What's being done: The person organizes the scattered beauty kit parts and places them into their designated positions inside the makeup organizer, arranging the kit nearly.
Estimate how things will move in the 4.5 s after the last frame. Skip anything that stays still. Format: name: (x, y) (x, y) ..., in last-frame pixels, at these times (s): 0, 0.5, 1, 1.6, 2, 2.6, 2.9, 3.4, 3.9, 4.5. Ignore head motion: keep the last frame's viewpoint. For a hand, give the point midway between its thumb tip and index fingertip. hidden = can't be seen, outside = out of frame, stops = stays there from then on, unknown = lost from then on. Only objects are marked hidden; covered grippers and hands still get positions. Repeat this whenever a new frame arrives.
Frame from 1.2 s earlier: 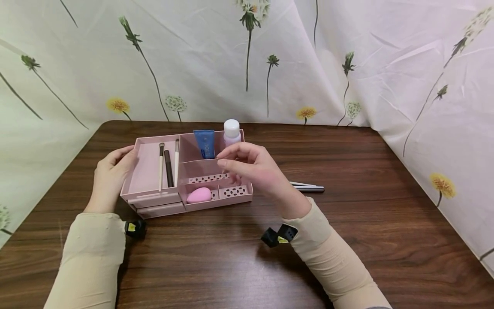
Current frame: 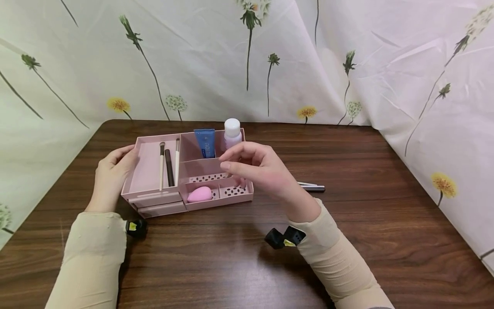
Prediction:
cream makeup brush with small gray tip: (303, 183) (303, 183) (303, 183) (303, 183) (303, 183) (303, 183) (303, 183) (291, 180) (291, 178) (286, 167)
right hand: (215, 166) (242, 151) (262, 141) (274, 144) (273, 151) (275, 164) (276, 172) (275, 179) (278, 178) (273, 166)

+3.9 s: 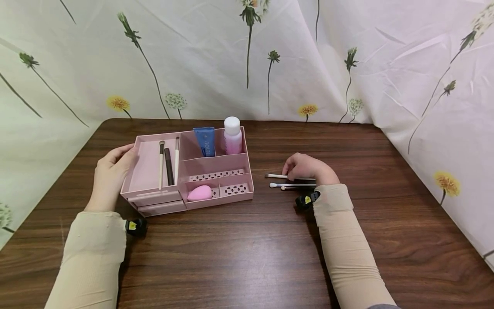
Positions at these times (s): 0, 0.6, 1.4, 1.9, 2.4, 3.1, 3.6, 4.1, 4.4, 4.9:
cream makeup brush with small gray tip: (291, 177) (286, 165) (274, 140) (243, 151) (210, 155) (155, 173) (145, 169) stops
right hand: (278, 176) (274, 164) (262, 139) (231, 147) (196, 150) (139, 167) (128, 165) (131, 159) (133, 156) (134, 156)

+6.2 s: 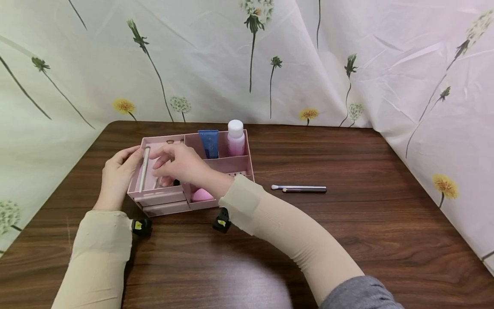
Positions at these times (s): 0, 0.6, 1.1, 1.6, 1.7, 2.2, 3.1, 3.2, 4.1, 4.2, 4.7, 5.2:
beige makeup brush with brown bristles: (158, 180) (163, 165) stops
right hand: (142, 165) (159, 168) (183, 169) (209, 176) (215, 176) (239, 178) (274, 169) (277, 168) (282, 178) (282, 179) (285, 183) (287, 189)

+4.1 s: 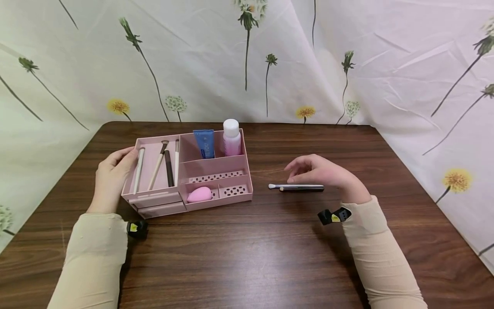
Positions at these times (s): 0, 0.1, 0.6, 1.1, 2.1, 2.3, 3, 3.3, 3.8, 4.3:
lavender-white makeup brush: (296, 186) (296, 186) (296, 186) (295, 185) (295, 186) (296, 186) (297, 186) (296, 187) (293, 179) (287, 164)
right hand: (278, 177) (279, 178) (282, 182) (284, 188) (286, 191) (286, 191) (287, 190) (285, 190) (281, 183) (274, 166)

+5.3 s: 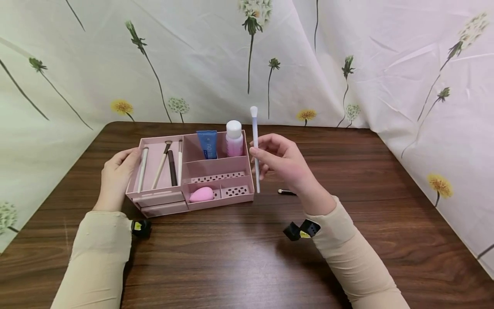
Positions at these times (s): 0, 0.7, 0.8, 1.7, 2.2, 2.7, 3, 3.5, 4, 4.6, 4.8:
lavender-white makeup brush: (256, 149) (215, 152) (206, 153) (161, 154) (152, 162) (152, 165) (147, 168) stops
right hand: (242, 151) (200, 149) (191, 150) (153, 138) (137, 155) (138, 160) (139, 160) (141, 158) (148, 166) (184, 170) (197, 169)

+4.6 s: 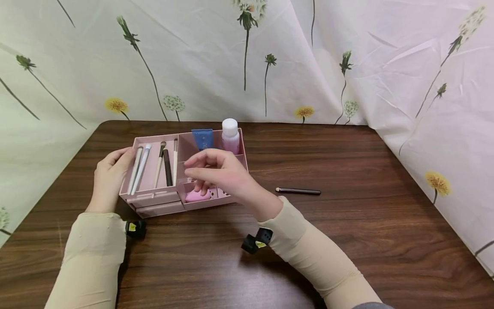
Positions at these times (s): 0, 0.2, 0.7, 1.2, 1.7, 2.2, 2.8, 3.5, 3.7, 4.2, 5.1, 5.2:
right hand: (178, 170) (191, 169) (211, 171) (220, 169) (227, 163) (242, 151) (262, 147) (281, 160) (282, 166) (280, 180) (283, 191) (283, 191)

